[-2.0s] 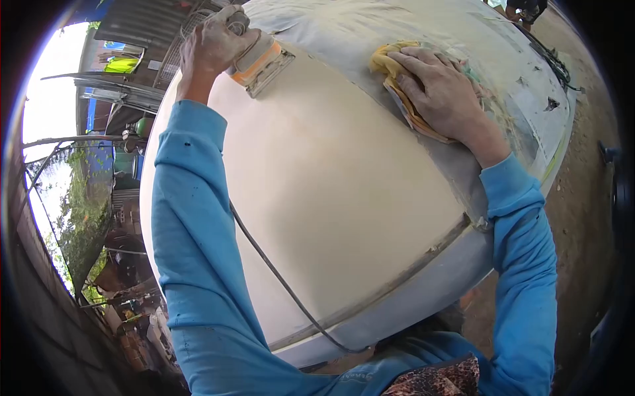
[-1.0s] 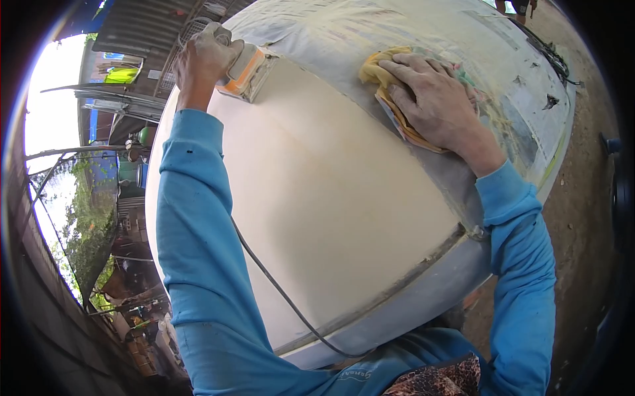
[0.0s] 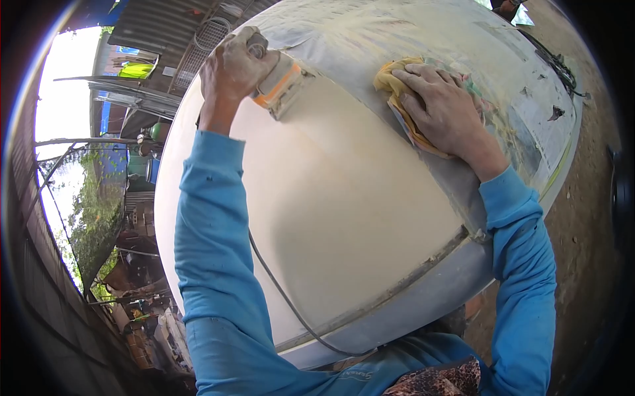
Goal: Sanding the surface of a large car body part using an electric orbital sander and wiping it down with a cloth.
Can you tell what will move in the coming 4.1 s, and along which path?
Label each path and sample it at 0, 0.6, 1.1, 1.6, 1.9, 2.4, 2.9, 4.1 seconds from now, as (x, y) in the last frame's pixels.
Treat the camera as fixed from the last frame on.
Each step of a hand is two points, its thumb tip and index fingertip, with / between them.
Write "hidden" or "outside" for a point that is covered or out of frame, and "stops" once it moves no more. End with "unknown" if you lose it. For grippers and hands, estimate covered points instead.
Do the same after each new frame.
orange and grey electric sander: (273, 76) (239, 87) (236, 187) (213, 203) (219, 190) (286, 163) (337, 131) (332, 159)
left hand: (274, 53)/(252, 35) (237, 67)/(220, 56) (226, 172)/(206, 147) (201, 189)/(185, 174) (203, 173)/(188, 160) (278, 139)/(259, 111) (341, 113)/(319, 93) (330, 136)/(305, 112)
right hand: (405, 94)/(402, 72) (406, 96)/(403, 74) (326, 170)/(328, 119) unknown

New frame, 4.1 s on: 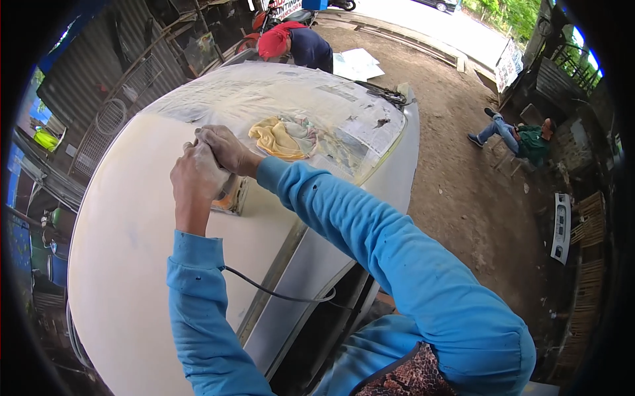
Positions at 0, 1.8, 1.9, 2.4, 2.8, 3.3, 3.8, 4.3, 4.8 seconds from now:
orange and grey electric sander: (224, 183) (216, 179) (214, 178) (234, 189) (262, 195) (247, 210) (260, 199) (225, 231) (251, 222)
left hand: (222, 166)/(205, 155) (214, 168)/(197, 141) (211, 167)/(194, 141) (230, 175)/(214, 149) (261, 181)/(244, 155) (246, 198)/(218, 168) (256, 184)/(230, 158) (221, 217)/(186, 198) (227, 212)/(191, 192)
right hand: (200, 131)/(196, 146) (191, 123)/(188, 141) (189, 123)/(185, 140) (210, 125)/(205, 144) (239, 130)/(230, 151) (210, 150)/(205, 171) (224, 136)/(217, 158) (173, 183)/(175, 205) (211, 187)/(212, 188)

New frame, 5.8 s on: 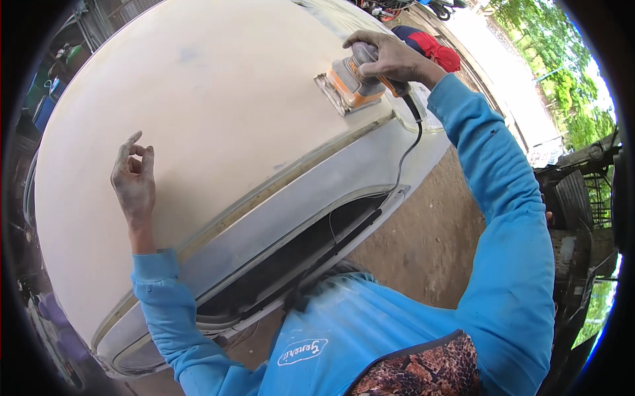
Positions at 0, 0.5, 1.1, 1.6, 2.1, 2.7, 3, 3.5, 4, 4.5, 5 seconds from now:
orange and grey electric sander: (355, 79) (348, 74) (377, 73) (340, 73) (290, 65) (349, 59) (317, 44) (295, 25) (307, 39) (355, 77) (320, 39)
left hand: (147, 150)/(140, 132) (155, 146)/(150, 128) (159, 145)/(153, 127) (159, 147)/(153, 128) (157, 148)/(151, 131) (172, 144)/(165, 125) (163, 156)/(157, 138) (169, 164)/(163, 144) (169, 157)/(163, 138) (177, 150)/(171, 131) (176, 156)/(170, 135)
right hand: (362, 73)/(349, 48) (351, 63)/(343, 42) (376, 60)/(378, 45) (330, 54)/(338, 38) (274, 44)/(286, 29) (343, 18)/(362, 39) (301, 10)/(324, 21) outside/(296, 3) (289, 5)/(314, 15) (352, 37)/(368, 54) (314, 3)/(330, 19)

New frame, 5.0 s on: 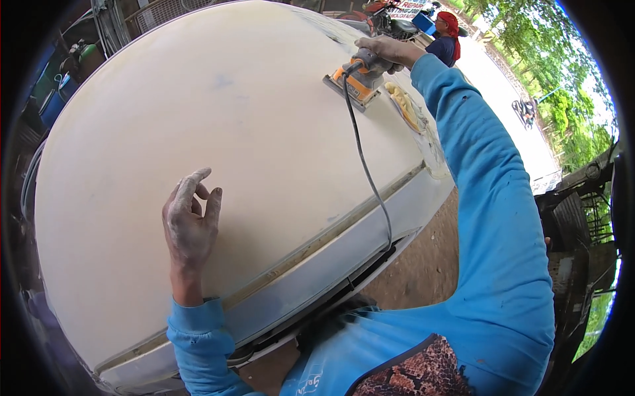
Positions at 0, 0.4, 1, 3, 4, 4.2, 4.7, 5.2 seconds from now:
orange and grey electric sander: (357, 79) (335, 43) (337, 60) (397, 103) (369, 87) (387, 107) (388, 93) (346, 49)
left hand: (215, 192)/(209, 169) (215, 194)/(208, 169) (209, 198)/(202, 175) (218, 192)/(213, 167) (211, 193)/(204, 169) (216, 192)/(210, 169) (215, 195)/(210, 170) (210, 207)/(205, 178)
right hand: (355, 42)/(367, 59) (330, 12)/(328, 20) (326, 27)/(323, 36) (403, 69)/(403, 83) (372, 52)/(372, 61) (393, 78)/(396, 83) (393, 71)/(388, 66) (341, 23)/(342, 26)

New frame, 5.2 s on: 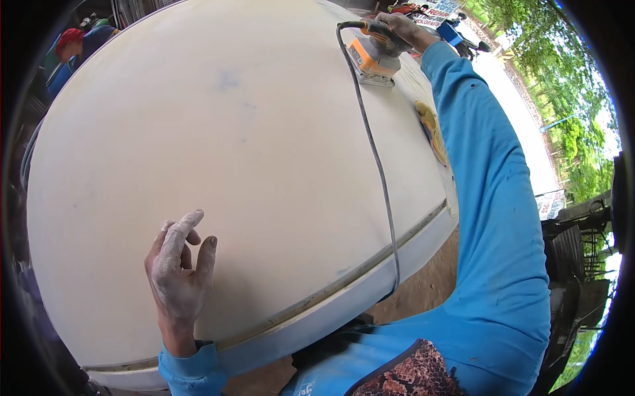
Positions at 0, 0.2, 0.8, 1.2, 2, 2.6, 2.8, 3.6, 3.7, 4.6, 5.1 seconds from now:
orange and grey electric sander: (377, 53) (386, 35) (351, 52) (384, 62) (323, 50) (309, 53) (309, 51) (377, 57) (382, 63) (325, 45) (302, 45)
left hand: (205, 242)/(199, 212) (208, 240)/(198, 210) (210, 237)/(199, 210) (204, 236)/(195, 207) (225, 233)/(214, 206) (248, 224)/(243, 196) (246, 226)/(240, 198) (209, 234)/(203, 205) (208, 235)/(202, 206) (216, 235)/(206, 206) (222, 231)/(213, 201)
right hand: (376, 24)/(375, 26) (368, 8)/(364, 12) (357, 23)/(353, 21) (382, 24)/(381, 34) (318, 13)/(319, 23) (298, 20)/(303, 20) (299, 24)/(306, 19) (377, 18)/(374, 27) (386, 22)/(381, 33) (318, 3)/(320, 18) (289, 7)/(295, 9)

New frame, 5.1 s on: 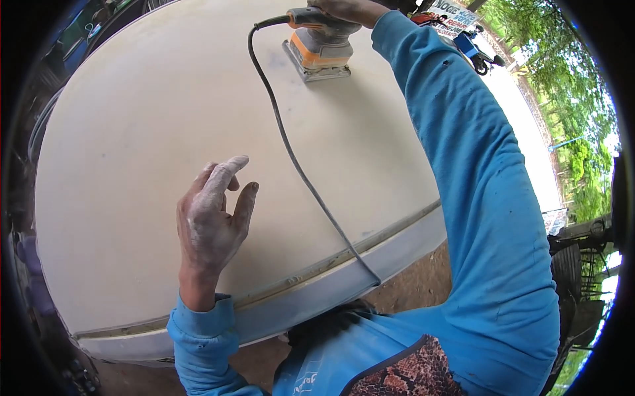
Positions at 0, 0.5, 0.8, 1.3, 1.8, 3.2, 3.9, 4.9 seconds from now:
orange and grey electric sander: (320, 47) (372, 61) (395, 71) (416, 89) (410, 87) (411, 93) (418, 108) (396, 76)
left hand: (244, 186)/(242, 157) (237, 190)/(237, 160) (231, 195)/(230, 165) (221, 198)/(219, 169) (223, 194)/(220, 168) (229, 193)/(226, 166) stops
right hand: (312, 12)/(316, 14) (375, 31)/(377, 33) (398, 45)/(397, 47) (426, 58)/(422, 65) (418, 58)/(415, 63) (417, 67)/(413, 68) (427, 87)/(423, 82) (394, 45)/(393, 53)

